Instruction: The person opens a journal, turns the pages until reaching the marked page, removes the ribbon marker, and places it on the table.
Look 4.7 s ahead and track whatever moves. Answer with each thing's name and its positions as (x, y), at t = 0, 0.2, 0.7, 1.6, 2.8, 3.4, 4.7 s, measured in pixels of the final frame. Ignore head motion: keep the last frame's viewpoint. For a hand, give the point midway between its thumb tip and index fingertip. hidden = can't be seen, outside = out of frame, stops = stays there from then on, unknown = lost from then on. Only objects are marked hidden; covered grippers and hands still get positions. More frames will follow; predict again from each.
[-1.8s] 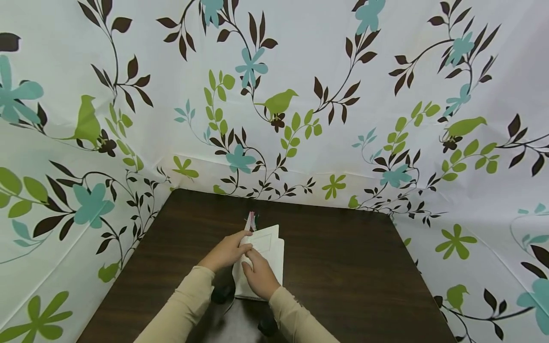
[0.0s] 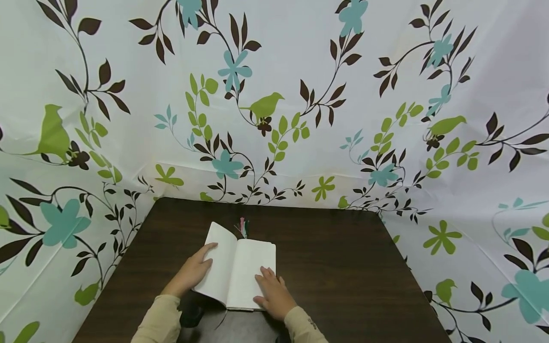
right hand: (250, 293) (258, 294) (262, 295) (230, 290) (260, 290) (265, 293) (218, 298)

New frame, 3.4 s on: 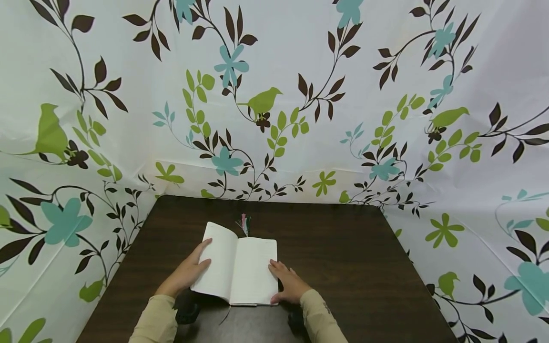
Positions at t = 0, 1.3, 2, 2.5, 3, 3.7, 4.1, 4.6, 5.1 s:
right hand: (266, 288) (219, 294) (254, 286) (266, 288) (266, 288) (266, 273) (241, 280) (219, 296) (226, 296)

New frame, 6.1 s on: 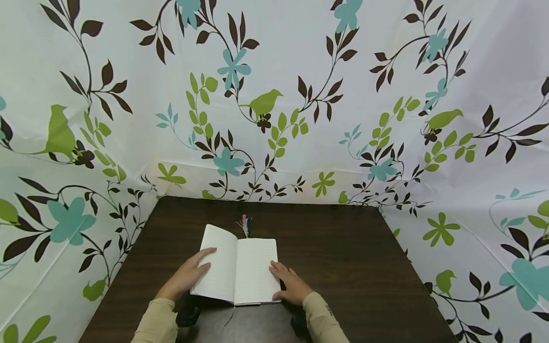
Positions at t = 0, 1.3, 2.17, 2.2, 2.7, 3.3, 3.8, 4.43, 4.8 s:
right hand: (267, 288) (264, 269) (218, 298) (218, 299) (222, 298) (242, 294) (258, 287) (263, 288) (263, 285)

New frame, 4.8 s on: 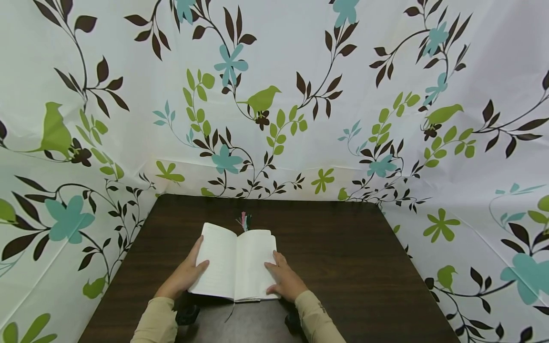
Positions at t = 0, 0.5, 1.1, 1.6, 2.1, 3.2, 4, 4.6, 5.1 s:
right hand: (263, 282) (259, 277) (258, 260) (226, 285) (221, 296) (258, 284) (265, 281) (256, 269) (227, 289)

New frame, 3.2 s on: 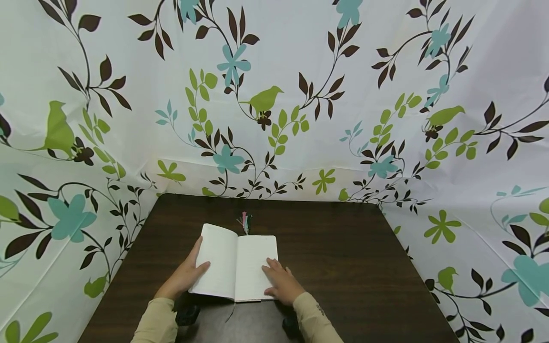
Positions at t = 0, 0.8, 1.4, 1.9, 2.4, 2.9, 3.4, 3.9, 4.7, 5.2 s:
right hand: (259, 284) (266, 281) (257, 269) (228, 289) (223, 298) (233, 291) (261, 283) (267, 284) (262, 264) (230, 284)

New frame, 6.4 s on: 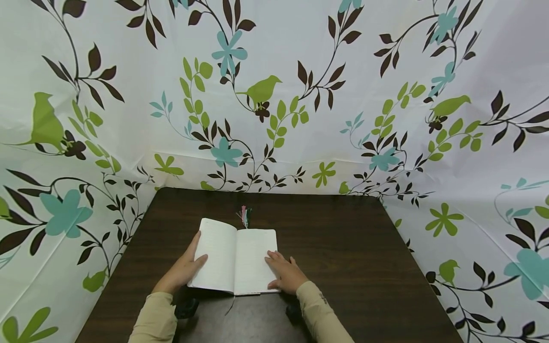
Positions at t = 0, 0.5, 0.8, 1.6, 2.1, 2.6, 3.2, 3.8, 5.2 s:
cream bookmark with pink tassel: hidden hidden hidden hidden (246, 256) (246, 256) (246, 259) (245, 259) (333, 255)
right hand: (263, 277) (268, 275) (266, 275) (248, 263) (235, 270) (224, 281) (247, 269) (247, 264) (334, 257)

